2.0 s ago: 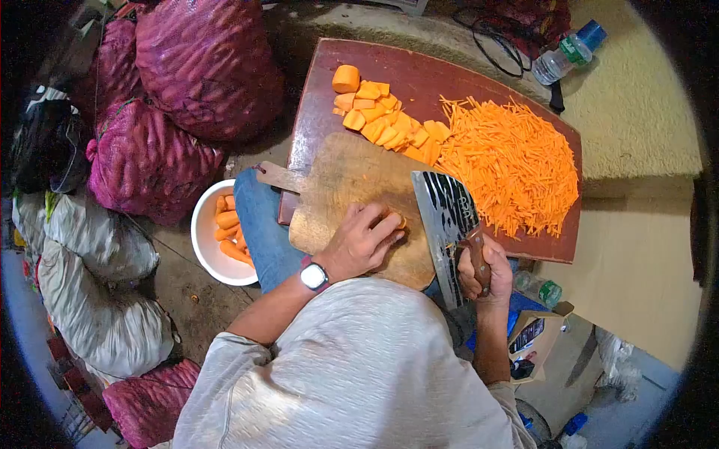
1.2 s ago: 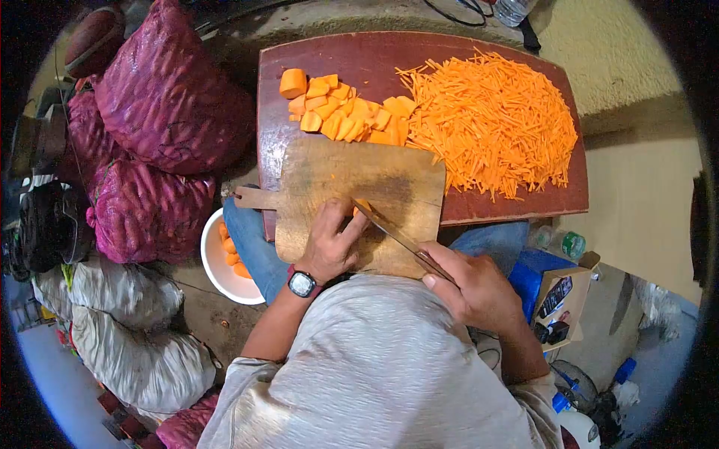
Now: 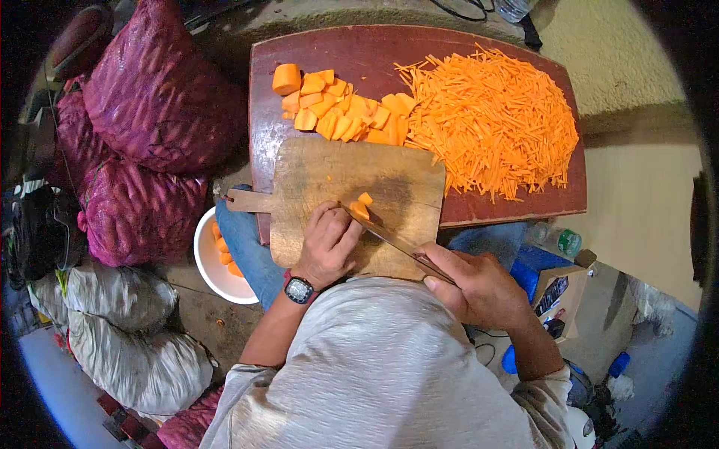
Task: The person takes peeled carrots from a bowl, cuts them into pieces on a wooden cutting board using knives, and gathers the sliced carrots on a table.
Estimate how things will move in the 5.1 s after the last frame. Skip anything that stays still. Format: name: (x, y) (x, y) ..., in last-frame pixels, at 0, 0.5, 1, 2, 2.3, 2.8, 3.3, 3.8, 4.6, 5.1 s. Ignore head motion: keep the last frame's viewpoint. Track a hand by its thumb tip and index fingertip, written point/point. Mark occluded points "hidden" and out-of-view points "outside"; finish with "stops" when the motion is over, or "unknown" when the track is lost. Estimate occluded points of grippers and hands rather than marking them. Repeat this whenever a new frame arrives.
cleaver knife with wooden handle: (395, 242) (389, 241) (390, 239) (393, 235) (372, 218) (385, 237) (377, 232) (376, 227) (370, 219) (374, 235)
right hand: (433, 285)/(425, 253) (423, 286)/(413, 251) (424, 283)/(415, 249) (423, 273)/(417, 241) (391, 251)/(388, 223) (419, 277)/(409, 242) (410, 271)/(401, 236) (406, 265)/(399, 232) (394, 249)/(384, 220) (408, 276)/(400, 240)

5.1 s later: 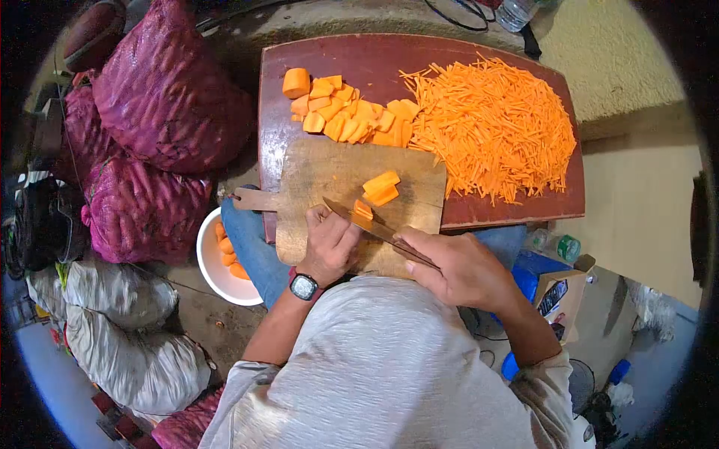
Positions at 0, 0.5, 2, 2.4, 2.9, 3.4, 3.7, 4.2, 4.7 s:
cleaver knife with wooden handle: (380, 231) (379, 219) (375, 227) (375, 229) (378, 217) (375, 226) (375, 230) (373, 217) (374, 224)
right hand: (412, 271)/(405, 237) (400, 252)/(392, 224) (409, 266)/(401, 234) (405, 265)/(400, 237) (402, 253)/(395, 226) (406, 263)/(397, 228) (405, 263)/(399, 235) (394, 244)/(386, 220) (408, 260)/(396, 231)

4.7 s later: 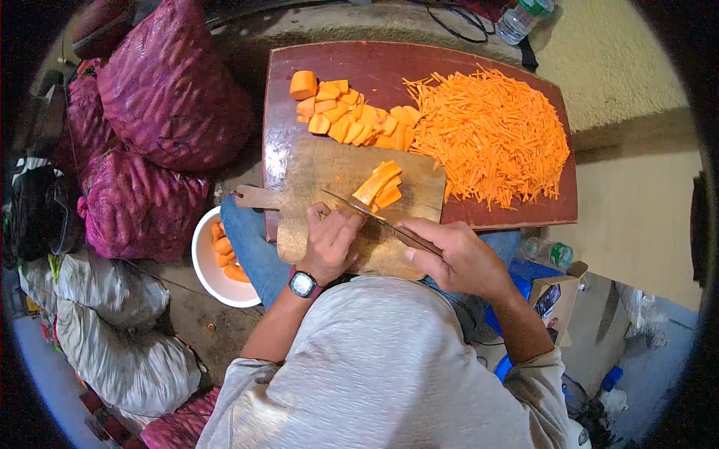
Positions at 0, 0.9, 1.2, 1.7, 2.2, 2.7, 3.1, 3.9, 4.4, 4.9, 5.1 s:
cleaver knife with wooden handle: (380, 221) (368, 217) (374, 190) (422, 229) (420, 163) (418, 201) (404, 220) (408, 213) (397, 210) stops
short carrot piece cut into slabs: (366, 203) (368, 203) (372, 192) (381, 176) (378, 142) (396, 136) (396, 136) (396, 136) (396, 136) hidden hidden
thick round carrot chunk: (302, 85) (302, 85) (302, 85) (302, 85) (302, 85) (302, 85) (302, 85) (306, 80) (298, 107) (292, 106) hidden
left hand: (350, 236)/(360, 215) (353, 233)/(363, 218) (356, 221)/(361, 206) (363, 201)/(365, 182) (344, 159)/(343, 140) (343, 146)/(335, 129) (328, 141)/(317, 125) (317, 80)/(302, 65) (309, 108)/(294, 93) (331, 143)/(312, 96) (334, 143)/(316, 94)
right hand: (412, 256)/(400, 228) (389, 245)/(381, 219) (397, 225)/(389, 203) (453, 256)/(439, 238) (439, 193)/(427, 172) (439, 233)/(429, 216) (421, 249)/(415, 235) (424, 233)/(422, 234) (424, 225)/(426, 209) (418, 149)/(416, 118) (412, 144)/(404, 107)

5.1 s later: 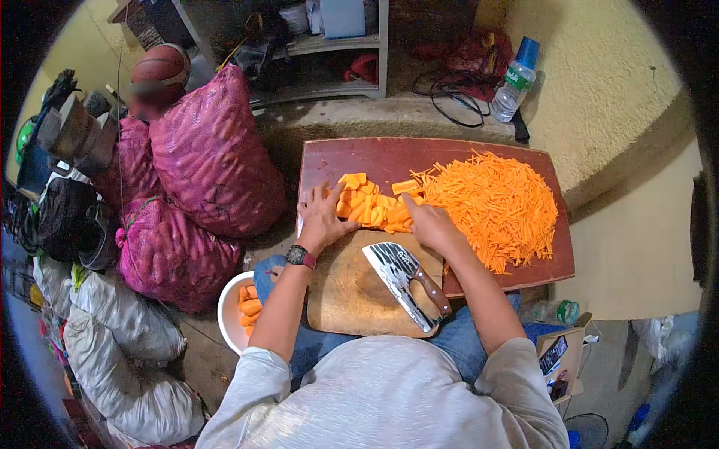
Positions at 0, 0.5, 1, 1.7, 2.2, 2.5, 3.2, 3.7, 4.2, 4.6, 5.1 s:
tapered peeled carrot: hidden hidden hidden hidden hidden hidden hidden hidden (251, 333) (250, 331) (242, 308)
left hand: (354, 225)/(341, 184) (361, 220)/(346, 182) (361, 221)/(345, 185) (351, 221)/(331, 186) (304, 244)/(301, 231) (273, 270)/(265, 257) (259, 351)/(249, 348) (273, 337)/(262, 331) (281, 336)/(269, 331) (275, 330)/(264, 319) (250, 311)/(240, 306)
right hand: (416, 226)/(410, 195) (385, 202)/(370, 175) (398, 183)/(388, 162) (495, 301)/(489, 289) (491, 340)/(487, 338) (468, 373)/(463, 375) (479, 358)/(475, 361) (486, 356)/(484, 358) (500, 348)/(500, 350) (505, 356)/(506, 357) (466, 306)/(473, 281)

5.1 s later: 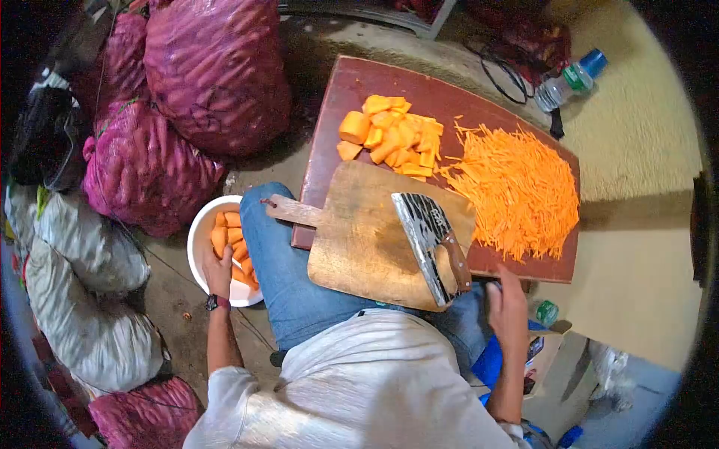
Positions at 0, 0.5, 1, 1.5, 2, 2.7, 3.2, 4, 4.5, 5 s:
cleaver knife with wooden handle: (429, 242) (440, 248) (422, 263) (416, 254) (412, 260) (422, 256) (412, 262) (410, 262) (405, 250) (397, 227)
tapered peeled carrot: (219, 241) (403, 232) (408, 234) (408, 232) (403, 234) (406, 235) (405, 236) (404, 233) (400, 225) (391, 215)
left hand: (228, 245)/(216, 238) (387, 248)/(386, 216) (386, 254)/(388, 229) (390, 251)/(390, 224) (381, 254)/(379, 232) (383, 255)/(389, 235) (383, 255)/(389, 236) (382, 257)/(388, 234) (381, 244)/(384, 222) (370, 230)/(372, 209)
right hand: (489, 289)/(501, 263) (465, 270)/(470, 250) (436, 309)/(445, 270) (437, 304)/(440, 267) (429, 309)/(436, 273) (440, 305)/(445, 267) (428, 310)/(437, 272) (430, 309)/(431, 277) (423, 288)/(426, 264) (414, 263)/(418, 235)

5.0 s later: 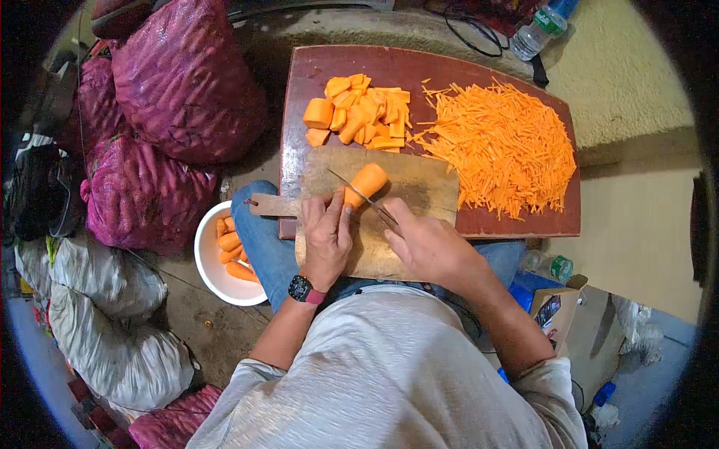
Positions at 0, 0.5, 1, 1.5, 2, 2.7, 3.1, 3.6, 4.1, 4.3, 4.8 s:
cleaver knife with wooden handle: (370, 203) (366, 206) (431, 216) (418, 206) (403, 206) (403, 208) (398, 209) (393, 212) (393, 213) (387, 219) (393, 216)
tapered peeled carrot: (358, 192) (351, 205) (358, 217) (351, 192) (327, 139) (302, 85) (289, 118) (288, 142) (297, 103) stops
thick carrot end piece: hidden (362, 166) (362, 166) (362, 166) (360, 160) (311, 78) (307, 85) stops
left hand: (346, 210)/(344, 189) (350, 212)/(342, 191) (364, 230)/(356, 193) (359, 201)/(348, 157) (363, 174)/(351, 142) (316, 93)/(319, 69) (302, 104)/(281, 87) (293, 150)/(283, 126) (291, 118)/(288, 95) (258, 131)/(247, 111) (236, 256)/(233, 250)
right hand: (389, 236)/(390, 208) (383, 239)/(385, 212) (438, 252)/(442, 226) (422, 240)/(425, 209) (408, 250)/(412, 215) (408, 253)/(414, 218) (403, 254)/(409, 221) (400, 259)/(406, 224) (400, 259)/(406, 224) (397, 262)/(403, 224) (406, 259)/(400, 224)

